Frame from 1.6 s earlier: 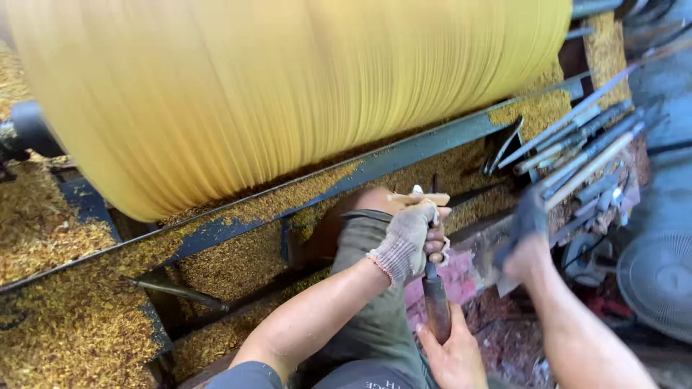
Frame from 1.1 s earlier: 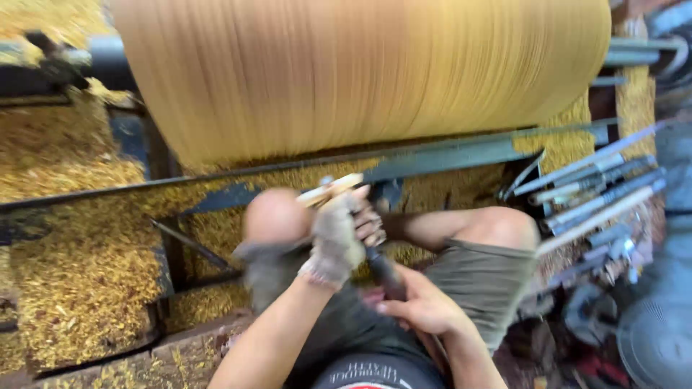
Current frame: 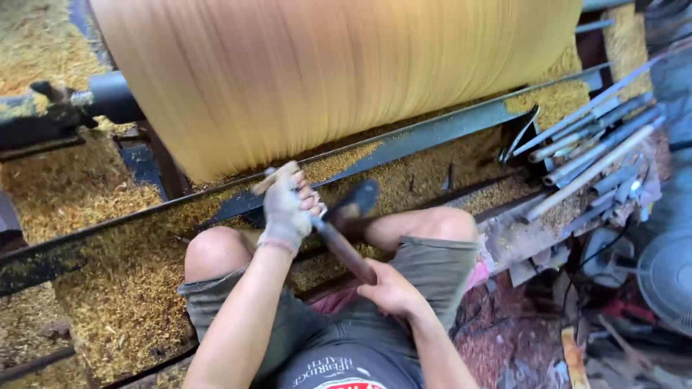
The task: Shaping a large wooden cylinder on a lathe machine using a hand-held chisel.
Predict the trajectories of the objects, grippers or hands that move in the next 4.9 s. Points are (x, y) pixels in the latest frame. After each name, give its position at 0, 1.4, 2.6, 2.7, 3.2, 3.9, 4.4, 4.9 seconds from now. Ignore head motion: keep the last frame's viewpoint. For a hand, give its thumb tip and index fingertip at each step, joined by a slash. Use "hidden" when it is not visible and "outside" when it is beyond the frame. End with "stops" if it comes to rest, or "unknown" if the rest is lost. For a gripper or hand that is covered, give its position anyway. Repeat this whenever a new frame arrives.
wooden-handled turning chisel: (328, 232) (352, 208) (367, 208) (369, 206) (351, 212) stops
left hand: (288, 166)/(291, 185) (332, 152)/(332, 158) (351, 146)/(352, 154) (350, 144)/(355, 151) (328, 154)/(330, 158) (326, 153)/(328, 162) (322, 148)/(325, 158) (320, 149)/(324, 161)
right hand: (359, 291)/(359, 279) (360, 244)/(364, 236) (368, 243)/(368, 228) (371, 240)/(372, 227) (362, 249)/(362, 237) stops

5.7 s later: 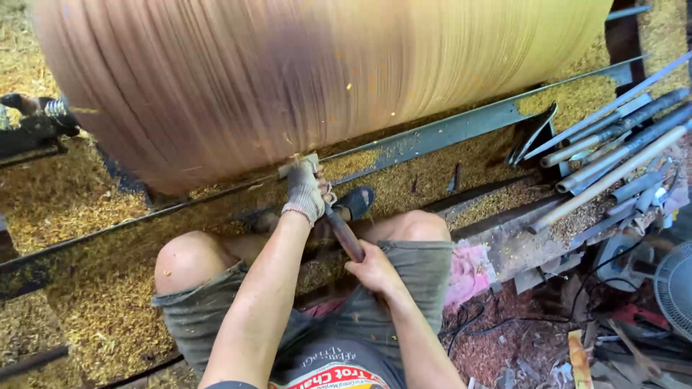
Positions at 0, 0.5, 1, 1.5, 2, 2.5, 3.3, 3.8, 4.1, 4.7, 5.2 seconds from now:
left hand: (317, 153)/(317, 167) (314, 153)/(314, 165) (312, 156)/(315, 167) (302, 158)/(314, 172) (310, 160)/(314, 172) (306, 166)/(311, 168) (304, 164)/(311, 168) (315, 163)/(317, 169) (315, 157)/(323, 166) (310, 160)/(317, 172) (310, 160)/(319, 171)

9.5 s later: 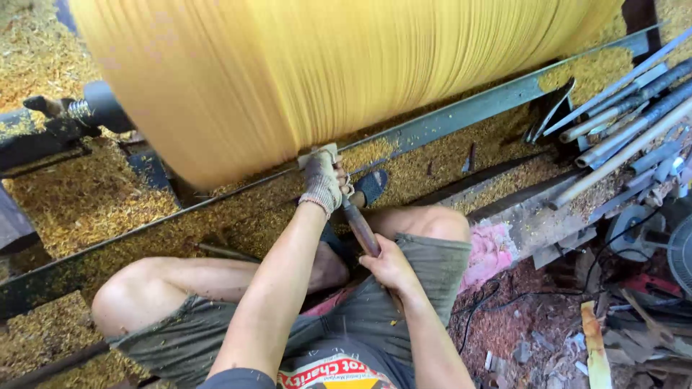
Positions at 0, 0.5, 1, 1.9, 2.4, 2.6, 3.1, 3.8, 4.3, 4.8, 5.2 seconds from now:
wooden-handled turning chisel: (353, 215) (344, 219) (340, 219) (345, 214) (337, 217) (338, 217) (338, 220) (348, 217) (351, 218) (336, 225) (339, 222)
left hand: (330, 154)/(338, 161) (316, 157)/(320, 172) (315, 154)/(320, 165) (317, 152)/(327, 164) (310, 159)/(316, 167) (309, 160)/(315, 168) (313, 159)/(314, 166) (326, 151)/(328, 163) (323, 153)/(330, 165) (307, 159)/(313, 170) (310, 159)/(315, 170)

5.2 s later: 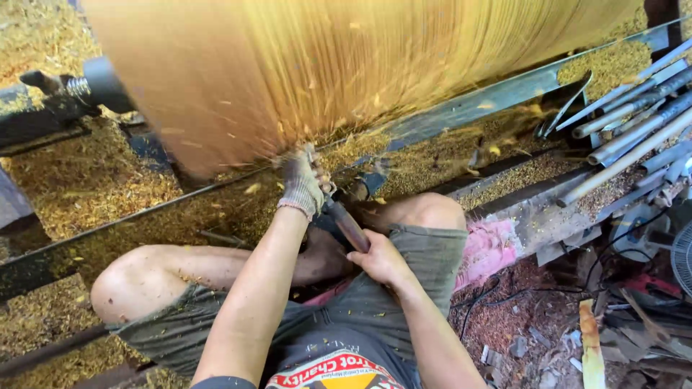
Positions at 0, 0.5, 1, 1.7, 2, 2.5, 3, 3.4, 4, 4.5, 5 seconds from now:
wooden-handled turning chisel: (337, 213) (343, 209) (342, 208) (336, 209) (337, 208) (345, 207) (338, 207) (336, 207) (320, 216) (298, 226) (285, 231)
left hand: (310, 147)/(315, 160) (312, 141)/(322, 156) (318, 147)/(325, 155) (311, 147)/(316, 154) (317, 145)/(317, 154) (324, 142)/(334, 148) (312, 147)/(319, 154) (310, 152)/(315, 155) (289, 162)/(293, 166) (264, 170)/(261, 176) (235, 177)/(245, 184)
right hand: (349, 256)/(353, 243) (354, 255)/(360, 242) (355, 255)/(361, 242) (347, 253)/(350, 236) (348, 254)/(351, 235) (354, 254)/(359, 239) (352, 253)/(356, 239) (350, 252)/(354, 236) (341, 260)/(342, 244) (322, 272)/(321, 253) (309, 275)/(309, 255)

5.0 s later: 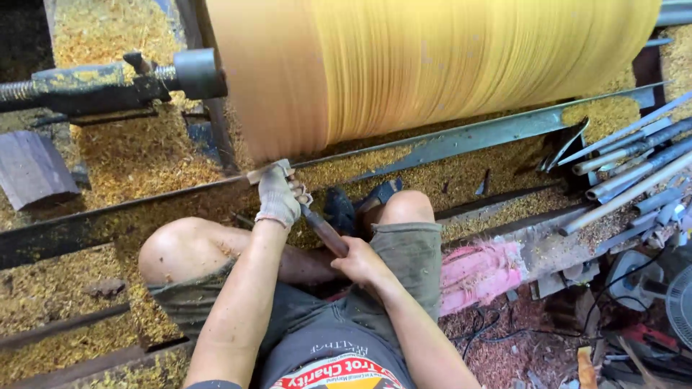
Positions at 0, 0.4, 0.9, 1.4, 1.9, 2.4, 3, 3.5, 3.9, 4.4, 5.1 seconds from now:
wooden-handled turning chisel: (315, 220) (303, 224) (325, 219) (344, 212) (359, 206) (364, 207) (357, 209) (355, 212) (353, 213) (346, 215) (324, 217)
left hand: (277, 167)/(285, 174) (265, 167)/(274, 177) (296, 162)/(301, 170) (320, 154)/(327, 159) (340, 150)/(339, 155) (346, 145)/(346, 155) (330, 147)/(342, 155) (331, 153)/(336, 162) (331, 158)/(332, 165) (324, 154)/(324, 163) (299, 154)/(299, 163)
right hand: (333, 263)/(333, 247) (325, 265)/(326, 249) (340, 262)/(342, 246) (358, 253)/(360, 240) (371, 248)/(373, 235) (372, 247)/(375, 231) (368, 251)/(371, 236) (367, 254)/(367, 237) (365, 257)/(366, 244) (361, 257)/(362, 243) (342, 256)/(344, 243)

